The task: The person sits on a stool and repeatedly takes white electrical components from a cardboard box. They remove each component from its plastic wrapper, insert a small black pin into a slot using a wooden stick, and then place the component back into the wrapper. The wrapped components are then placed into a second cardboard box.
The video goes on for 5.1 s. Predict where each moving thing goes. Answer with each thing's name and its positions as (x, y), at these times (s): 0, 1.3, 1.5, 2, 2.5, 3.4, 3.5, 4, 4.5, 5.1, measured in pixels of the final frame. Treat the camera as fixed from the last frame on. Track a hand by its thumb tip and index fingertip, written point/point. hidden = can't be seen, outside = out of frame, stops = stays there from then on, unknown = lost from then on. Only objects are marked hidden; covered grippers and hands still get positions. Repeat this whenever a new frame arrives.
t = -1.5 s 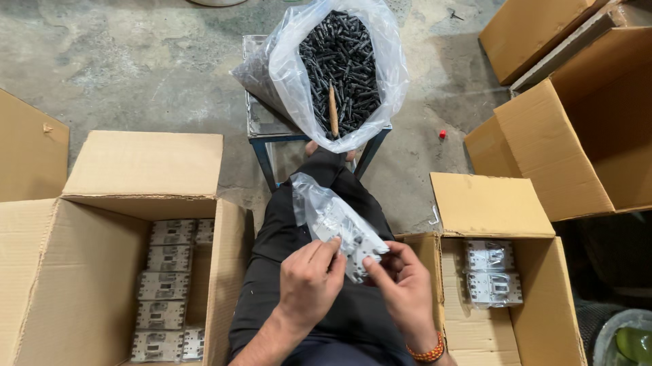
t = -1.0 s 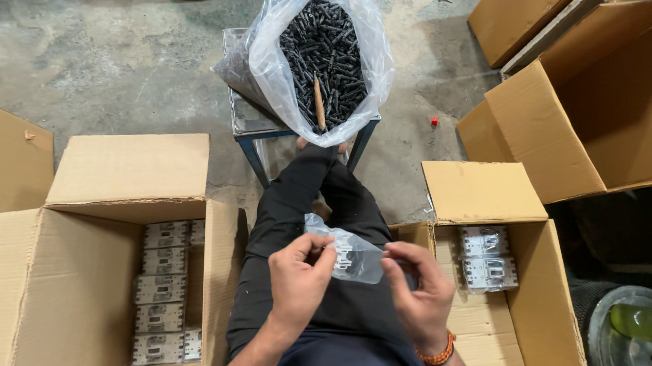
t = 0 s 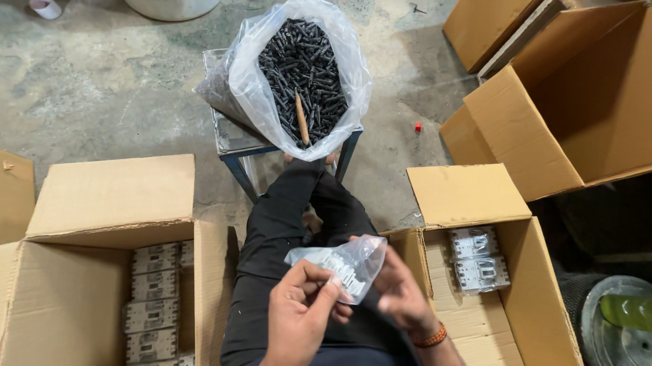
white electrical component in clear plastic wrapper: (339, 268) (365, 279) (484, 257) (502, 293) (470, 320) stops
white electrical component in clear plastic wrapper: (186, 360) (186, 360) (186, 360) (186, 360) (186, 360) outside outside (158, 303) (280, 282) (278, 287)
left hand: (336, 280)/(335, 281) (329, 290)/(331, 271) (349, 300)/(346, 291) (342, 295)/(343, 292) (255, 253)/(253, 249) (211, 348)/(211, 347) (211, 348)/(211, 346) (146, 300)/(129, 299) (248, 309)/(240, 270) (252, 287)/(253, 278)
right hand: (378, 302)/(366, 242) (374, 269)/(367, 259) (478, 266)/(462, 259) (519, 299)/(503, 296) (467, 228)/(464, 239) (350, 262)/(351, 258) (353, 261)/(354, 258) (342, 269)/(341, 265) (294, 298)/(287, 273) (331, 296)/(332, 294)

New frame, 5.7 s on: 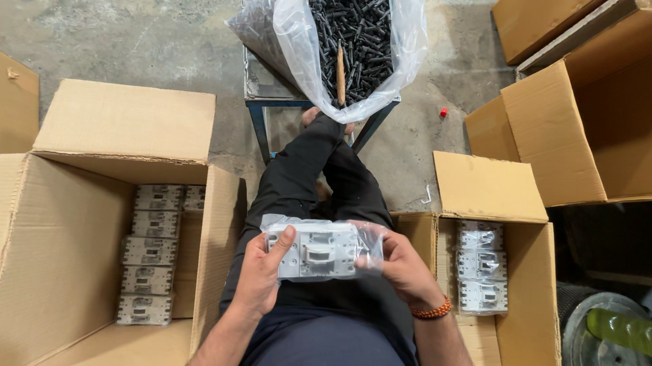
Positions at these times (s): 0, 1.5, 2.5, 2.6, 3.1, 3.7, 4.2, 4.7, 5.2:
white electrical component in clear plastic wrapper: (316, 250) (345, 233) (336, 236) (335, 229) (325, 229) (311, 229) (291, 228) stops
small black pin: hidden hidden hidden hidden hidden hidden hidden (361, 75) (348, 176)
left hand: (290, 230)/(304, 233) (306, 244)/(308, 220) (302, 237)/(304, 236) (293, 233)/(295, 230) (267, 207)/(279, 196) (280, 247)/(296, 211) (281, 212)/(309, 211) (285, 211)/(312, 210) (291, 213)/(315, 210)
right hand: (358, 262)/(350, 231) (378, 237)/(363, 230) (368, 245)/(352, 241) (374, 244)/(358, 239) (369, 245)/(359, 236) (349, 246)/(335, 233) (349, 193)/(345, 186) (357, 71)/(364, 63) (364, 175)/(361, 169)

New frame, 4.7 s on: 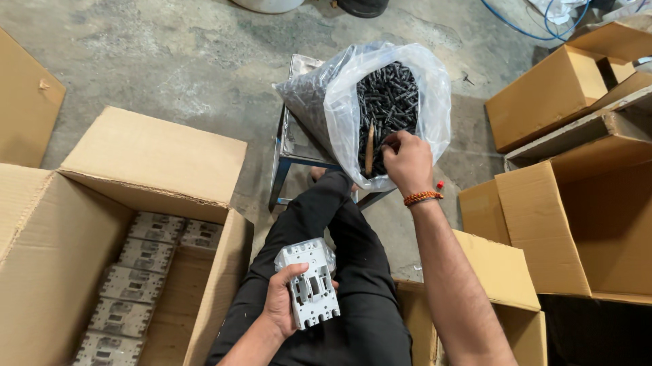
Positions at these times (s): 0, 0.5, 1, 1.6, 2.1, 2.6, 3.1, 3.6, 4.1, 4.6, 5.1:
pointed wooden stick: (370, 149) (370, 149) (370, 149) (370, 149) (369, 142) (427, 223) (369, 294) (363, 303) (362, 301) (371, 297) (385, 152)
small black pin: (386, 148) (368, 240) (329, 300) (332, 300) (331, 298) (330, 298) (331, 300) (330, 300) (330, 299) hidden hidden
right hand: (384, 145)/(390, 139) (384, 242)/(381, 235) (339, 303)/(340, 293) (342, 290)/(344, 287) (364, 163)/(374, 162) (437, 222)/(443, 217) (381, 300)/(381, 289) (364, 310)/(370, 291) (363, 301)/(366, 294) (376, 295)/(380, 295) (382, 174)/(395, 166)

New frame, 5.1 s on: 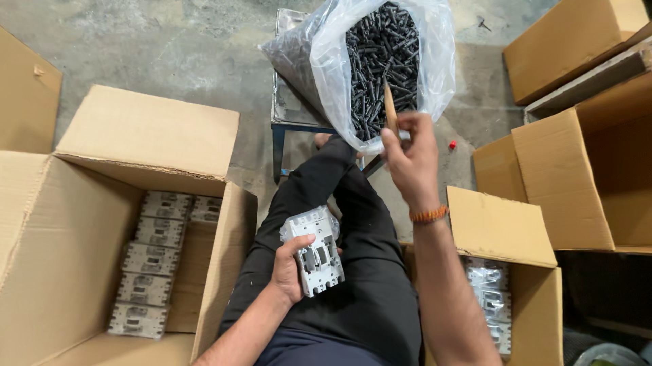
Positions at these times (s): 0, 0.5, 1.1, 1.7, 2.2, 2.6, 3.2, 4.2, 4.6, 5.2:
white electrical component in clear plastic wrapper: (315, 252) (319, 250) (347, 266) (361, 249) (378, 272) (396, 280) (385, 278) (367, 296) (363, 315) (395, 303)
pointed wooden stick: (390, 110) (368, 87) stops
left hand: (309, 237)/(329, 234) (312, 242)/(327, 231) (326, 242)/(322, 225) (362, 267)/(363, 256) (374, 268)/(371, 266) (374, 271)/(371, 269) (367, 275)/(364, 272) (389, 329)/(391, 286) (367, 302)/(353, 277) (371, 287)/(375, 274)
right hand: (384, 131)/(398, 122) (347, 280)/(336, 265) (362, 286)/(362, 264) (387, 277)/(389, 259) (416, 276)/(426, 264) (425, 277)/(430, 254) (406, 276)/(408, 255) (373, 273)/(359, 270) (381, 275)/(373, 259) (404, 282)/(390, 274)

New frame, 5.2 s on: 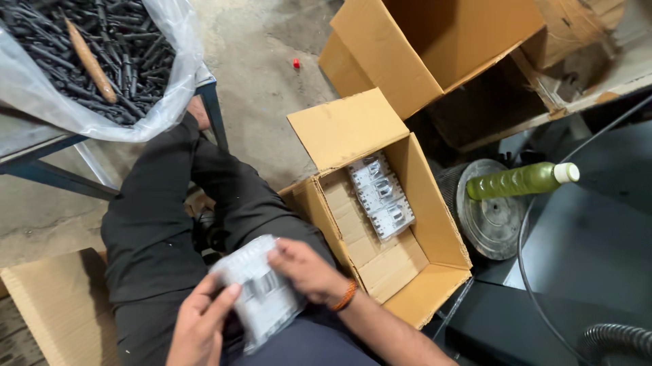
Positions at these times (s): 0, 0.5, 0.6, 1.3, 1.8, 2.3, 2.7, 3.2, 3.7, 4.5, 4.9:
white electrical component in clear plastic wrapper: (259, 291) (414, 245) (410, 243) hidden hidden hidden hidden hidden (399, 267) stops
white electrical component in clear plastic wrapper: (36, 324) (36, 324) (36, 324) (36, 324) (36, 324) (65, 316) (51, 335) outside outside (167, 322) (167, 334)
left hand: (235, 289)/(239, 269) (247, 281)/(254, 277) (248, 281)/(254, 279) (200, 287)/(198, 288) outside (43, 324)/(50, 323) (27, 329)/(28, 334) outside outside (132, 343)/(137, 316) (141, 345)/(146, 324)
right hand: (269, 257)/(258, 256) (425, 228)/(423, 237) (425, 229)/(419, 237) (348, 193)/(353, 195) (303, 193)/(308, 190) (257, 243)/(262, 242) (259, 242)/(264, 242) (221, 267)/(222, 258) (210, 352)/(203, 333) (245, 291)/(244, 250) (242, 315)/(247, 307)

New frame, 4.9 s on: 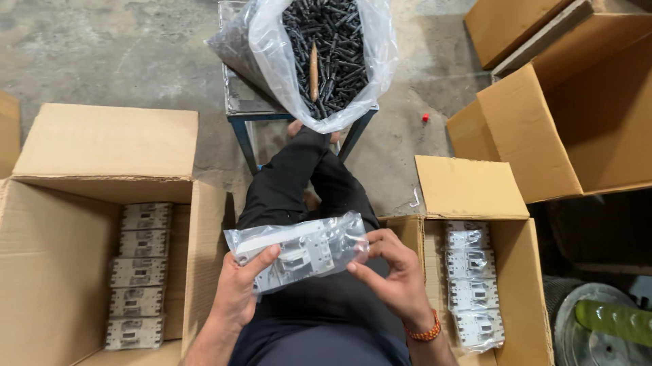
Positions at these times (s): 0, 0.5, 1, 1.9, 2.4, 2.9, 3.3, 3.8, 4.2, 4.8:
white electrical component in clear plastic wrapper: (293, 253) (298, 261) (313, 257) (285, 243) (288, 233) stops
small black pin: hidden hidden hidden hidden hidden hidden (333, 70) (308, 222) (288, 239) (288, 240)
left hand: (274, 251)/(278, 240) (274, 246)/(282, 244) (263, 235)/(282, 235) (262, 248)/(280, 215) (262, 227)/(290, 213) (259, 226)/(289, 213) (258, 226)/(287, 213) (264, 232)/(291, 215) stops
right hand: (353, 268)/(360, 264) (349, 270)/(339, 262) (341, 263)/(336, 243) (301, 262)/(293, 261) (328, 103)/(329, 93) (327, 84)/(329, 80) (335, 66)/(336, 64) (317, 208)/(319, 214) (294, 230)/(301, 231) (294, 231)/(300, 230)

